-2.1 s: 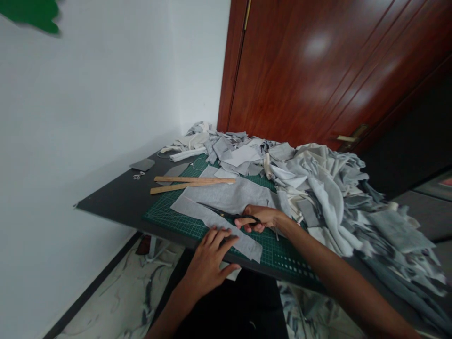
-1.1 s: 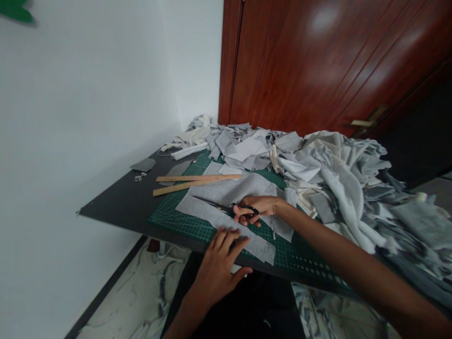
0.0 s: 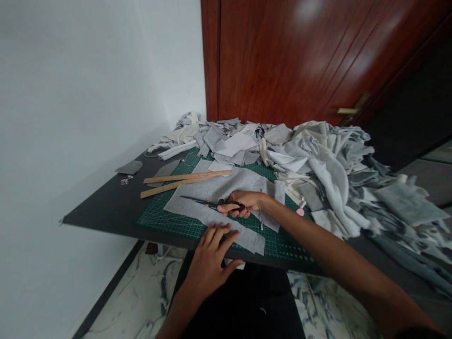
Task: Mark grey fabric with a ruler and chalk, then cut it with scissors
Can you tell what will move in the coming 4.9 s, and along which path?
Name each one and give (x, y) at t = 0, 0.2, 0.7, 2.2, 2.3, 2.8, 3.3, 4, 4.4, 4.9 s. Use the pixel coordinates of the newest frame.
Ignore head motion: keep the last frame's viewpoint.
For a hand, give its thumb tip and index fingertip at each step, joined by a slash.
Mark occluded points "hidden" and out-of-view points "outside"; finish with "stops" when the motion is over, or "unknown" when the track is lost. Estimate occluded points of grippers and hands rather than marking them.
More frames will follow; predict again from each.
black tailor scissors: (215, 205) (215, 204) (214, 204) (203, 201) stops
right hand: (214, 213)/(225, 218) (214, 212)/(224, 218) (213, 213)/(224, 217) (197, 213)/(212, 215) (198, 213)/(212, 215) (199, 216)/(213, 216) (200, 216)/(213, 215) (201, 212)/(212, 215) stops

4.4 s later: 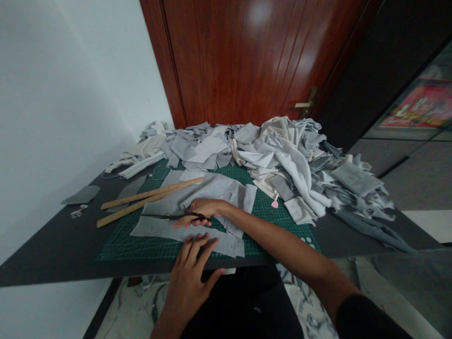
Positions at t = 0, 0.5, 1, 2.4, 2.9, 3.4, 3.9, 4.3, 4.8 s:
black tailor scissors: (175, 218) (175, 217) (175, 218) (205, 168) (243, 161) (243, 163) (243, 163) (241, 161) (238, 166)
large grey fabric piece: (197, 192) (197, 192) (196, 193) (210, 196) stops
grey fabric strip: (186, 233) (186, 232) (186, 233) (192, 232) (198, 234) (195, 223) (199, 153) (211, 169) (207, 169)
left hand: (220, 264)/(218, 240) (219, 264)/(217, 240) (220, 264)/(217, 240) (217, 264)/(216, 243) (208, 250)/(224, 238) (217, 221)/(232, 213) (196, 154)/(197, 152) (210, 168)/(209, 165) (206, 165)/(200, 161)
right hand: (172, 231)/(187, 230) (171, 230)/(187, 229) (172, 231)/(188, 230) (209, 187)/(220, 191) (248, 173)/(248, 172) (247, 174)/(248, 174) (247, 176)/(247, 174) (242, 176)/(246, 170) (245, 179)/(247, 172)

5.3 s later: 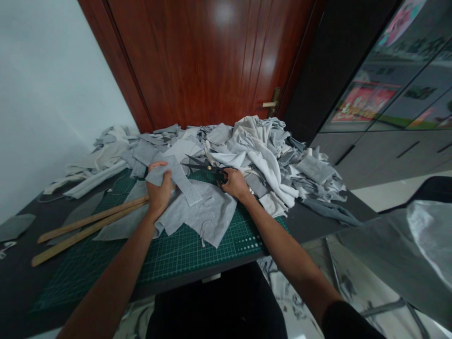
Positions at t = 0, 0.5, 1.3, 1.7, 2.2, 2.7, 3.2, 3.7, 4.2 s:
black tailor scissors: (213, 169) (213, 168) (227, 169) (214, 171) (203, 178) (201, 175) (206, 169) (207, 171) (214, 171)
large grey fabric piece: (185, 211) (185, 211) (187, 209) (187, 210) (186, 212) (185, 215) (179, 215) (176, 218) (176, 211)
grey fabric strip: (172, 171) (176, 172) (247, 151) (227, 161) stops
left hand: (169, 171)/(167, 167) (174, 174)/(177, 170) (184, 184)/(189, 176) (190, 185)/(195, 185) (192, 186)/(197, 178) (201, 198)/(205, 192) (199, 194)/(202, 190) (201, 197)/(200, 199) (164, 187)/(162, 177)
right hand: (219, 183)/(220, 175) (216, 182)/(221, 178) (233, 158)/(232, 169) (211, 176)/(218, 183) (202, 191)/(212, 192) (213, 187)/(213, 183) (215, 185)/(214, 178) (216, 185)/(216, 180) (224, 185)/(225, 177)

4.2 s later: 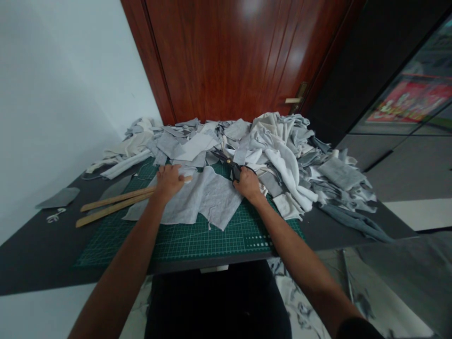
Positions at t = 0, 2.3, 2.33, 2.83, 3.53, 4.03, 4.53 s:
large grey fabric piece: (191, 199) (228, 197) (227, 197) (237, 209) (200, 133) (198, 211) (201, 216)
left hand: (182, 175)/(180, 166) (193, 179)/(186, 164) (193, 179)/(187, 163) (210, 193)/(223, 175) (140, 124)/(138, 129) (127, 239)/(146, 230) (146, 226)/(150, 215)

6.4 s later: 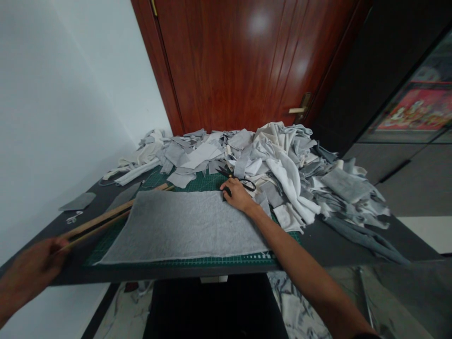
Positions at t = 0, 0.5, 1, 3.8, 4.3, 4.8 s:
large grey fabric piece: (196, 226) (196, 226) (196, 226) hidden (164, 226) (159, 223)
wooden ruler: (109, 215) hidden hidden (198, 228) stops
right hand: (225, 192)/(220, 190) (230, 183)/(226, 183) (234, 181)/(232, 182) (257, 213)/(255, 214) (109, 296)/(140, 263) (195, 228)/(196, 237)

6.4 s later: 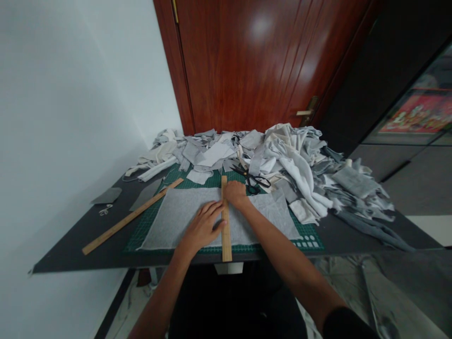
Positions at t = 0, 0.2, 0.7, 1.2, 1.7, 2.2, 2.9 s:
right hand: (228, 185)/(229, 187) (227, 185)/(228, 188) (227, 188)/(228, 189) (227, 193)/(228, 195) (227, 200)/(228, 203) (227, 215)/(227, 218) (232, 240)/(229, 243)

